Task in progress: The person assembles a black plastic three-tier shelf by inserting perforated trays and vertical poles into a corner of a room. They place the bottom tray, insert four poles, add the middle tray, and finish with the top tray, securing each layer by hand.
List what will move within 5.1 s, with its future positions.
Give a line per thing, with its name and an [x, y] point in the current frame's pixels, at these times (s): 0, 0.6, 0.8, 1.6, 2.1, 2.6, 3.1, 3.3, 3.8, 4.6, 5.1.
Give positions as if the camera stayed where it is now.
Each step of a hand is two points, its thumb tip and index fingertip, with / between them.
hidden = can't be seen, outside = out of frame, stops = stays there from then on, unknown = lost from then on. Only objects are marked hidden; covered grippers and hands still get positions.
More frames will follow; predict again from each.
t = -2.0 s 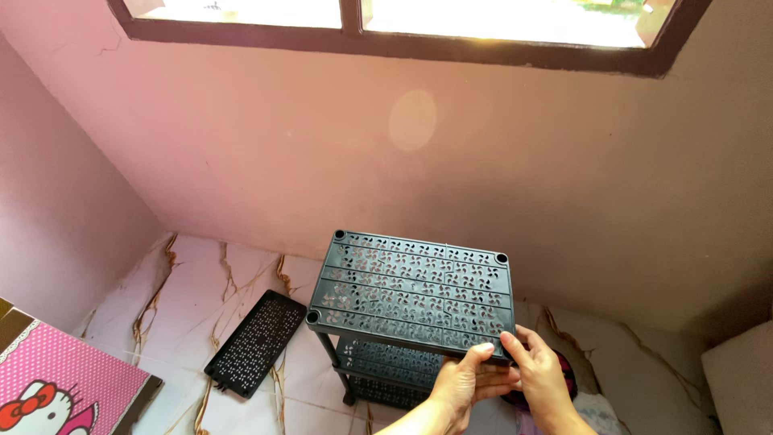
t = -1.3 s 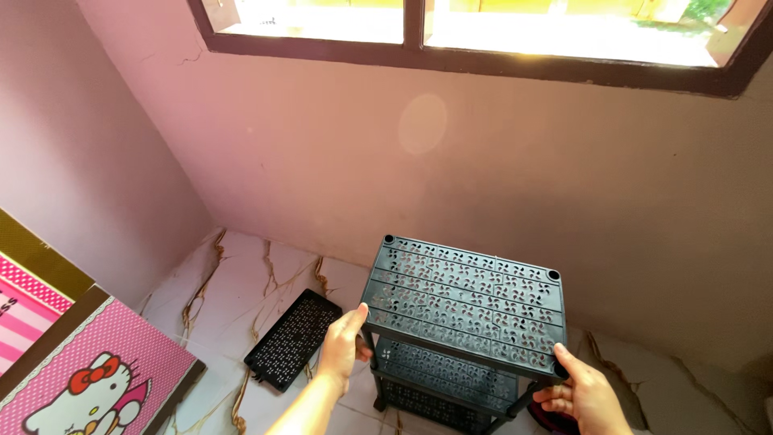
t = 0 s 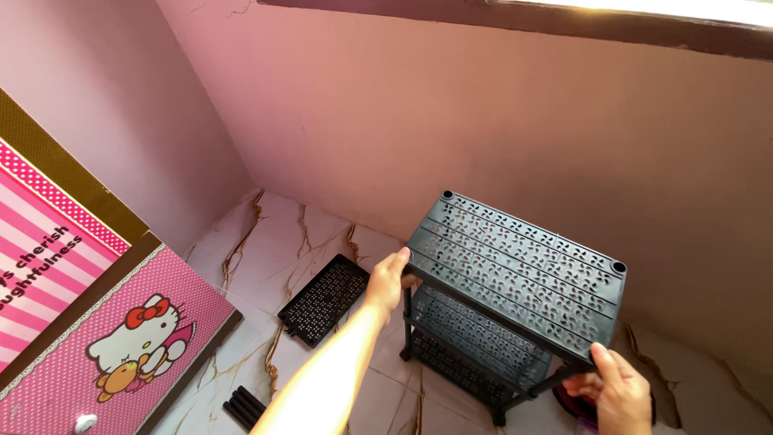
black plastic three-tier shelf: [501, 304] [501, 307] [497, 305] [468, 286] [460, 282] [451, 274] [456, 277] [457, 275] [455, 280] [447, 282] [443, 280]
left hand: [405, 251]/[417, 256] [497, 300]/[435, 297] [508, 308]/[437, 294] [433, 286]/[415, 255] [410, 257]/[417, 242] [498, 350]/[519, 298] [476, 345]/[531, 315] [477, 345]/[532, 315] [475, 351]/[531, 317] [436, 363]/[491, 349] [413, 356]/[470, 352]
right hand: [598, 350]/[583, 352] [606, 310]/[635, 278] [603, 299]/[608, 267] [565, 330]/[555, 310] [529, 353]/[521, 331] [500, 358]/[492, 344] [494, 352]/[494, 355] [493, 351]/[492, 354] [494, 355]/[493, 358] [453, 378]/[458, 386] [433, 376]/[426, 368]

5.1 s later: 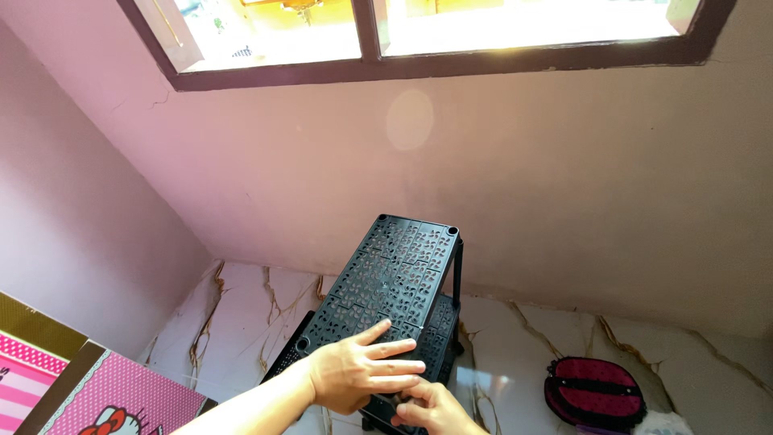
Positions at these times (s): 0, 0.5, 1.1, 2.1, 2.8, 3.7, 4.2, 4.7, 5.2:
black plastic three-tier shelf: [389, 314] [380, 315] [390, 315] [387, 325] [381, 322] [367, 312] [365, 314] [369, 315] [364, 322]
left hand: [370, 397]/[419, 379] [363, 388]/[372, 392] [380, 383]/[402, 391] [386, 384]/[398, 389] [375, 394]/[385, 392] [367, 385]/[369, 367] [357, 385]/[367, 366] [345, 366]/[356, 355] [293, 359]/[311, 356]
right hand: [400, 411]/[393, 405] [407, 368]/[390, 382] [404, 372]/[395, 384] [402, 368]/[399, 378] [390, 365]/[380, 384] [358, 376]/[342, 359] [359, 378]/[343, 360] [389, 341]/[380, 333] [464, 294]/[466, 272]

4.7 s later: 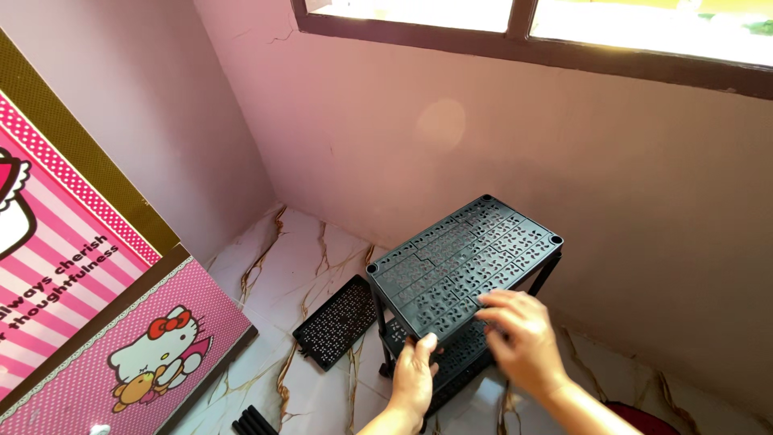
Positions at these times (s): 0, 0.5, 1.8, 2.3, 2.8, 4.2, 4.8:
black plastic three-tier shelf: [461, 296] [451, 301] [444, 300] [438, 299] [440, 295] [438, 295] [439, 302]
left hand: [429, 337]/[435, 330] [379, 314]/[391, 317] [527, 301]/[550, 270] [520, 300]/[552, 269] [520, 301]/[554, 276] [526, 329]/[539, 269] [353, 252]/[351, 263]
right hand: [490, 328]/[484, 317] [569, 305]/[573, 284] [546, 318]/[531, 305] [540, 313]/[524, 310] [541, 311]/[526, 303] [547, 290]/[530, 288] [529, 253]/[525, 270]

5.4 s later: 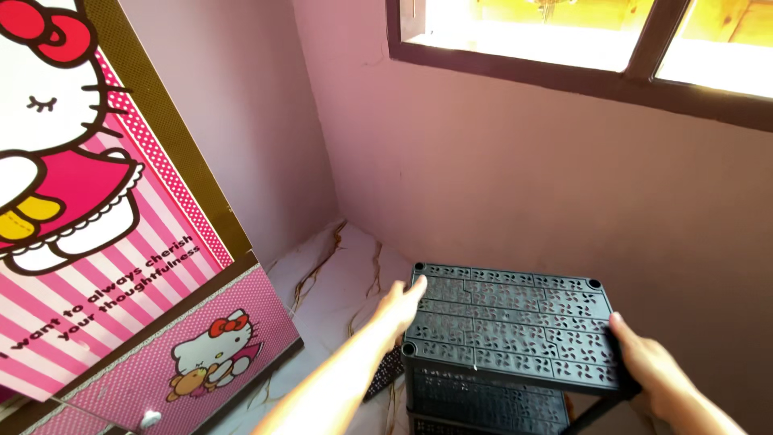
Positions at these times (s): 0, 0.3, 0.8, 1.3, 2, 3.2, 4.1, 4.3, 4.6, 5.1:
black plastic three-tier shelf: [505, 356] [513, 352] [526, 356] [517, 357] [512, 353] [513, 364] stops
left hand: [426, 275]/[404, 279] [428, 243]/[423, 256] [448, 248]/[426, 263] [444, 241]/[429, 248] [480, 333]/[451, 279] [482, 347]/[473, 307] outside/[309, 419] outside outside outside
right hand: [614, 316]/[607, 346] [591, 257]/[589, 278] [585, 265]/[587, 293] [603, 264]/[608, 290] [544, 333]/[573, 292] [496, 344]/[519, 311] outside/[350, 413] outside outside outside

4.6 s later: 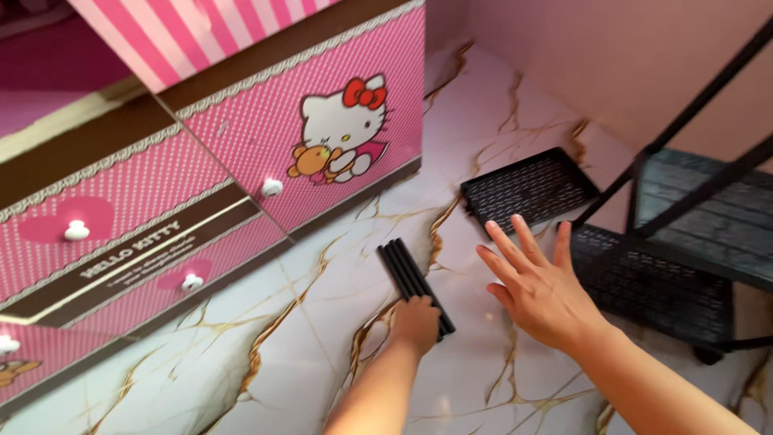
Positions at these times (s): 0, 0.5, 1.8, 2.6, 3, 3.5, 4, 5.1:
black plastic pole: [425, 285] [420, 284] [530, 195] outside outside outside outside outside
left hand: [431, 322]/[433, 320] [438, 333]/[439, 332] [541, 206]/[532, 187] outside outside outside outside outside
right hand: [491, 287]/[479, 245] [476, 306]/[462, 270] [536, 274]/[542, 230] outside outside outside outside outside

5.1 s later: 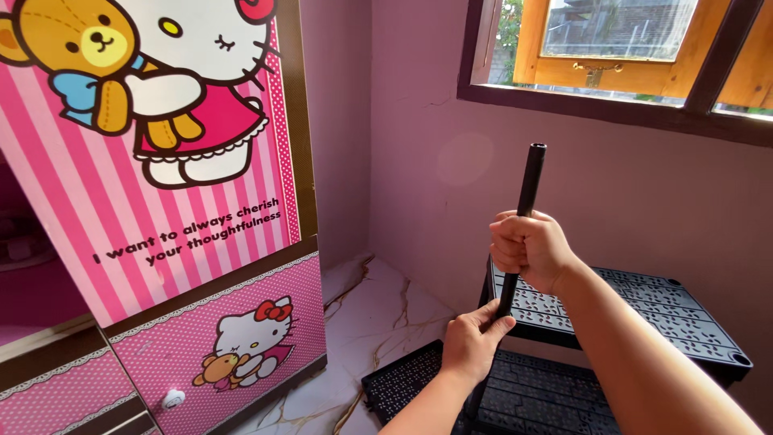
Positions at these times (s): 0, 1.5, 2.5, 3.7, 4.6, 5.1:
black plastic pole: [521, 230] [530, 235] [535, 230] [543, 230] hidden hidden
left hand: [514, 319]/[506, 300] [520, 320]/[513, 304] [526, 318]/[518, 302] [425, 386]/[405, 359] outside outside
right hand: [498, 228]/[528, 236] [502, 243]/[531, 263] [505, 236]/[533, 262] [396, 333]/[401, 285] outside outside

